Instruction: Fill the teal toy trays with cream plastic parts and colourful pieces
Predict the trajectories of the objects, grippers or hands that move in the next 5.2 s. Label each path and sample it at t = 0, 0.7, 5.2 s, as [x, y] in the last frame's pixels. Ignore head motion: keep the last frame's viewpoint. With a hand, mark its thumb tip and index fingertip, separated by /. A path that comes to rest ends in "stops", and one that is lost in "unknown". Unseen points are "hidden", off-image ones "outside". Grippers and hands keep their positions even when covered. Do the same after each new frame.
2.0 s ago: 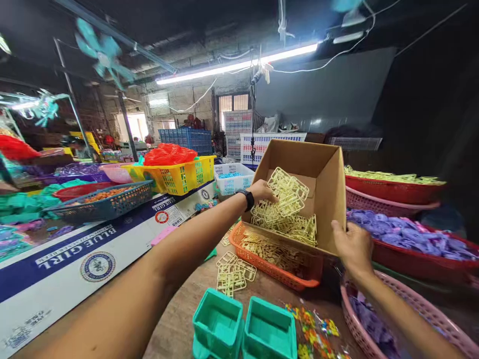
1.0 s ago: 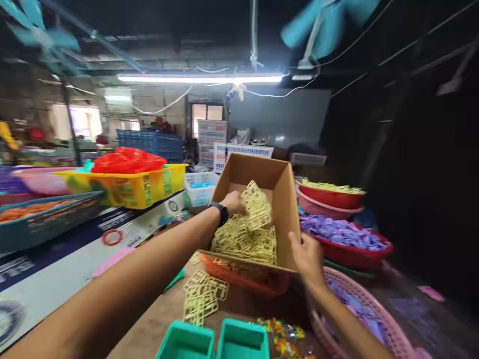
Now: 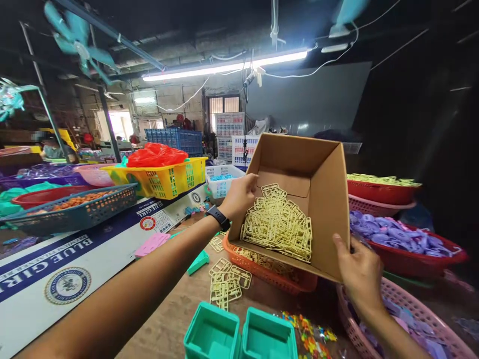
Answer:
bunch of cream plastic frames: [275, 214] [271, 214] [278, 224]
left hand: [249, 192]/[261, 181] [257, 212]/[265, 209] [271, 253]/[262, 227]
right hand: [335, 237]/[330, 241] [335, 244]/[333, 239] [346, 252]/[340, 242]

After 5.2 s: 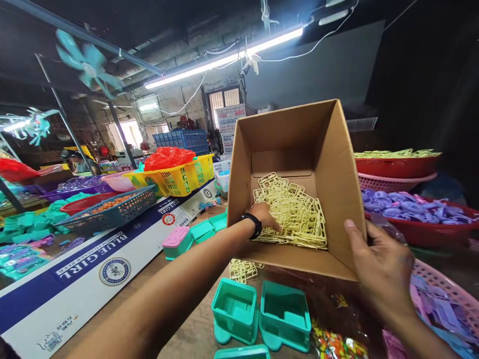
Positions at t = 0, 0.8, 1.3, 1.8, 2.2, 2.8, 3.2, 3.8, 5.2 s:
open cardboard box: [293, 187] [315, 172] [306, 180] [298, 187] [291, 190] stops
bunch of cream plastic frames: [283, 207] [277, 178] [242, 220] [205, 265] [209, 258] stops
left hand: [280, 235]/[270, 213] [283, 181]/[278, 174] unknown
right hand: [347, 224]/[343, 218] [341, 199]/[345, 202] unknown

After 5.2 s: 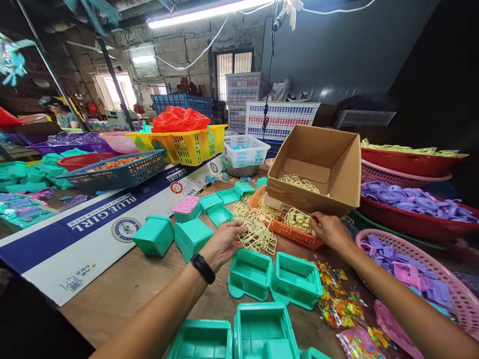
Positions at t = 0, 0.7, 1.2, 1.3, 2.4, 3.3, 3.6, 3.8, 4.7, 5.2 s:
cream plastic parts frame: [258, 233] [260, 239] [266, 237] [267, 237] [250, 259] [248, 273] stops
cream plastic parts frame: [299, 219] [305, 225] [299, 230] [294, 233] [254, 257] [248, 269] stops
cream plastic parts frame: hidden hidden hidden hidden hidden hidden hidden hidden [280, 191] [290, 218]
left hand: [253, 230]/[245, 223] [253, 238]/[250, 230] [260, 234]/[257, 229] [263, 235]/[261, 230] [244, 263]/[255, 251] [239, 236]/[245, 232] [246, 234]/[245, 232] [260, 228]/[261, 226] [272, 204]/[260, 208] [276, 207]/[263, 208]
right hand: [311, 219]/[308, 221] [317, 225]/[313, 224] [311, 223]/[311, 226] [303, 226]/[305, 228] [263, 261]/[261, 260] [276, 211]/[278, 214] unknown

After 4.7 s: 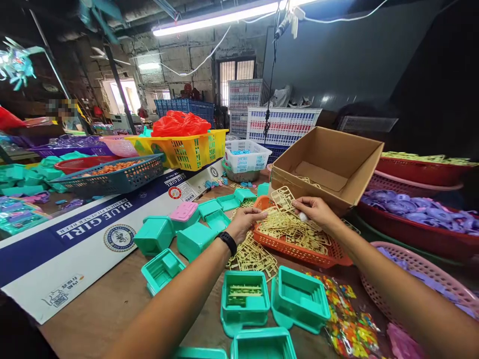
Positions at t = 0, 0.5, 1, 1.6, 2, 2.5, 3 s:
cream plastic parts frame: [272, 219] [280, 216] [279, 223] [297, 243] [305, 245] [308, 271] [307, 295]
cream plastic parts frame: [284, 199] [294, 228] [295, 231] [310, 249] [313, 245] [314, 270] [309, 289]
left hand: [275, 214]/[262, 217] [279, 217]/[266, 218] [276, 227]/[266, 219] [303, 247]/[283, 244] [301, 249]/[288, 247] [288, 274]/[292, 245] [291, 280]/[293, 288]
right hand: [290, 201]/[294, 212] [294, 226]/[295, 236] [309, 242]/[307, 250] [318, 246]/[320, 248] [326, 257]/[323, 254] [320, 284]/[328, 279] [315, 289]/[311, 288]

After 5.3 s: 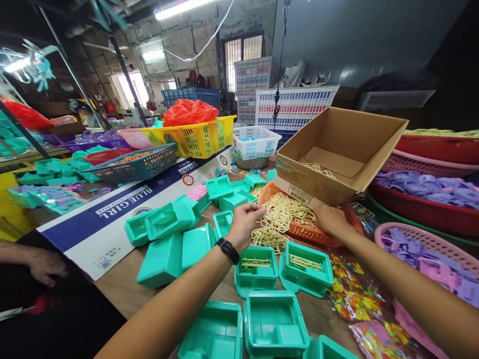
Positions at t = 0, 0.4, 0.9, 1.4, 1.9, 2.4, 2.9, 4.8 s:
cream plastic parts frame: [275, 216] [279, 222] [290, 246] [275, 319] [277, 323] [273, 323] stops
cream plastic parts frame: hidden [316, 209] [301, 248] [281, 312] [281, 318] [272, 316] stops
cream plastic parts frame: hidden hidden hidden hidden hidden hidden [260, 230] [269, 234]
cream plastic parts frame: hidden hidden hidden hidden hidden hidden [301, 204] [312, 216]
left hand: [274, 208]/[263, 212] [276, 213]/[264, 217] [284, 237]/[276, 237] [265, 330]/[264, 296] [268, 309]/[269, 308] [252, 228]/[256, 230] [253, 214]/[255, 213] [266, 226]/[258, 227]

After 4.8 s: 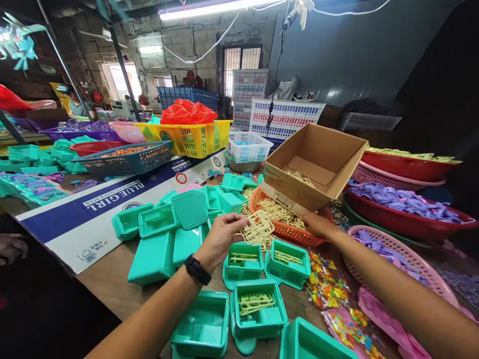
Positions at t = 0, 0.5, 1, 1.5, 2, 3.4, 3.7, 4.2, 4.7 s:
cream plastic parts frame: [257, 229] [254, 229] [254, 231] [256, 245] [203, 296] [204, 323] stops
cream plastic parts frame: [296, 218] [300, 222] [293, 219] [269, 236] [209, 291] [205, 317] stops
left hand: [256, 220]/[248, 223] [252, 220]/[244, 223] [249, 220]/[243, 224] [247, 240]/[244, 244] [187, 311]/[188, 298] [244, 226]/[248, 227] [243, 230]/[245, 224] [235, 212]/[238, 215] [236, 211]/[235, 212]
right hand: [299, 226]/[303, 227] [302, 226]/[308, 227] [290, 219]/[296, 217] [275, 233]/[279, 238] [213, 308]/[214, 309] [259, 230]/[255, 232] [268, 230]/[265, 234] [266, 205]/[266, 206] [262, 211]/[267, 210]

